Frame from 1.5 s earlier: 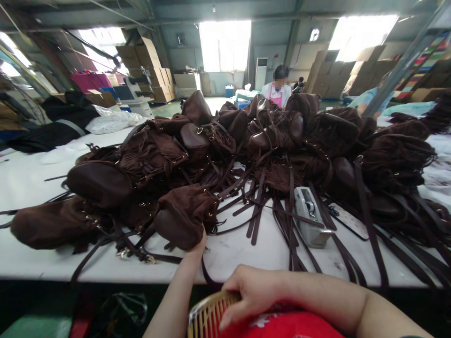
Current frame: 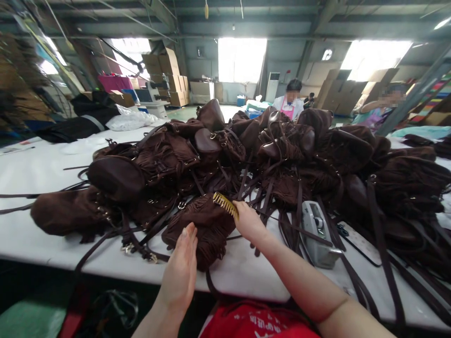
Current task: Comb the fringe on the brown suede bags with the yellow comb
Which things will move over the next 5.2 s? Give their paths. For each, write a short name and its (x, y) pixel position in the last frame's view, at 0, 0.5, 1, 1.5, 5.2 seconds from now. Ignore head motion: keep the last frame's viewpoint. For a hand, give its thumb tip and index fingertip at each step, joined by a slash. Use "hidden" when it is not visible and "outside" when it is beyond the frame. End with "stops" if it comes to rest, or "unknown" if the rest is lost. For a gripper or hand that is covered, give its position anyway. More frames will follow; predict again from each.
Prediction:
yellow wide-tooth comb: (230, 207) (217, 232) (237, 223) (243, 225) (235, 232)
left hand: (183, 235)/(195, 224) (182, 242)/(189, 230) (169, 239)/(190, 238) (199, 238)/(231, 236) unknown
right hand: (236, 214)/(231, 205) (212, 242)/(221, 225) (228, 232)/(231, 231) (230, 230)/(231, 231) (232, 245)/(243, 247)

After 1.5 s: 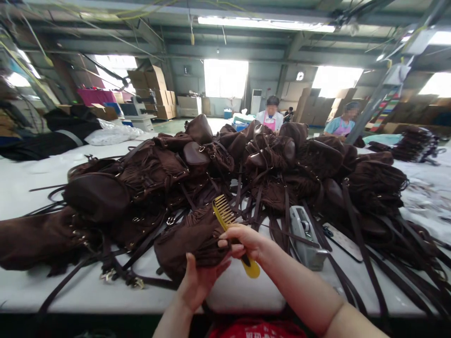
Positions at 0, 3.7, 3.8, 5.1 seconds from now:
yellow wide-tooth comb: (234, 234) (227, 241) (222, 232) (208, 293)
brown suede fringed bag: (194, 244) hidden (185, 244) (192, 230)
right hand: (221, 240)/(223, 241) (224, 255)/(235, 257) (223, 240)/(233, 240) (212, 302)/(222, 281)

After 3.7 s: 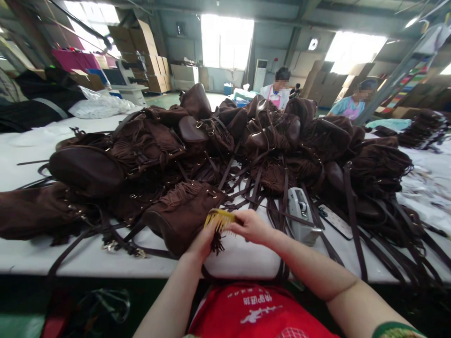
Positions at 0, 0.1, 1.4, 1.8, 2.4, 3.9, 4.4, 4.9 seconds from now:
yellow wide-tooth comb: (225, 220) (221, 211) (207, 264) (212, 255) (230, 218) (187, 231) (177, 259) (204, 273)
brown suede fringed bag: hidden (184, 221) (190, 208) hidden hidden (157, 222) (162, 223) (176, 219)
right hand: (223, 232)/(233, 234) (222, 218)/(232, 219) (211, 272)/(220, 254) (211, 274)/(224, 266) (225, 232)/(230, 234) (186, 242)/(181, 239) (175, 286)/(169, 277) (206, 264)/(208, 265)

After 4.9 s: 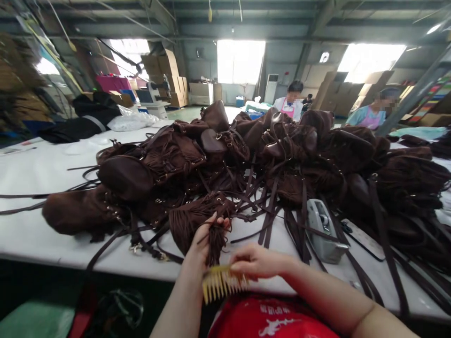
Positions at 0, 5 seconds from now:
brown suede fringed bag: (201, 223) (337, 121)

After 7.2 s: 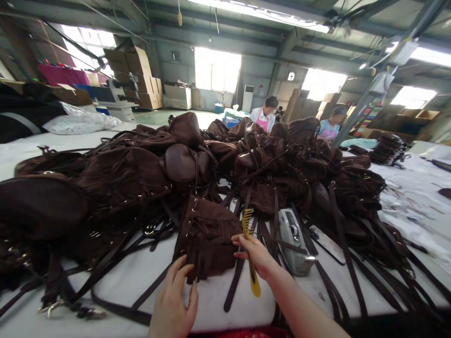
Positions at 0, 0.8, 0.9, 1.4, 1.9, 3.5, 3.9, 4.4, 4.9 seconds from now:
yellow wide-tooth comb: (250, 250) (224, 252) (220, 257) (217, 246) (235, 272) (214, 316) (232, 245) (228, 287) (226, 266)
left hand: (191, 280)/(193, 266) (194, 263)/(197, 254) (199, 278)/(205, 261) (200, 241)/(210, 262) (222, 239)/(223, 246) unknown
right hand: (239, 237)/(234, 241) (214, 250)/(207, 254) (206, 253)/(196, 258) (205, 253)/(197, 265) (232, 288)/(223, 286) (219, 310)/(232, 301) (228, 250)/(239, 250) (225, 299)/(237, 289) (228, 276)/(237, 267)

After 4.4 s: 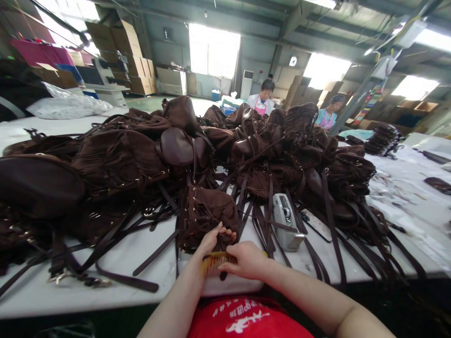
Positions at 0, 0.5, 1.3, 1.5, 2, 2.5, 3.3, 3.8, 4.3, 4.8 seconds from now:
yellow wide-tooth comb: (223, 259) (221, 241) (221, 229) (224, 231) (225, 261) (232, 230) (245, 234) (241, 229) (241, 232) (243, 235)
left hand: (224, 222)/(223, 232) (225, 229)/(226, 238) (207, 226)/(229, 237) (210, 226)/(229, 235) (223, 231)/(232, 234) (224, 229)/(225, 239) unknown
right hand: (220, 268)/(232, 261) (222, 249)/(232, 242) (224, 234)/(232, 229) (229, 235)/(235, 232) (226, 265)/(234, 261) (227, 252)/(234, 239) (233, 239)/(236, 236) (228, 229)/(224, 230) (229, 228)/(221, 237) (244, 236)/(241, 242)

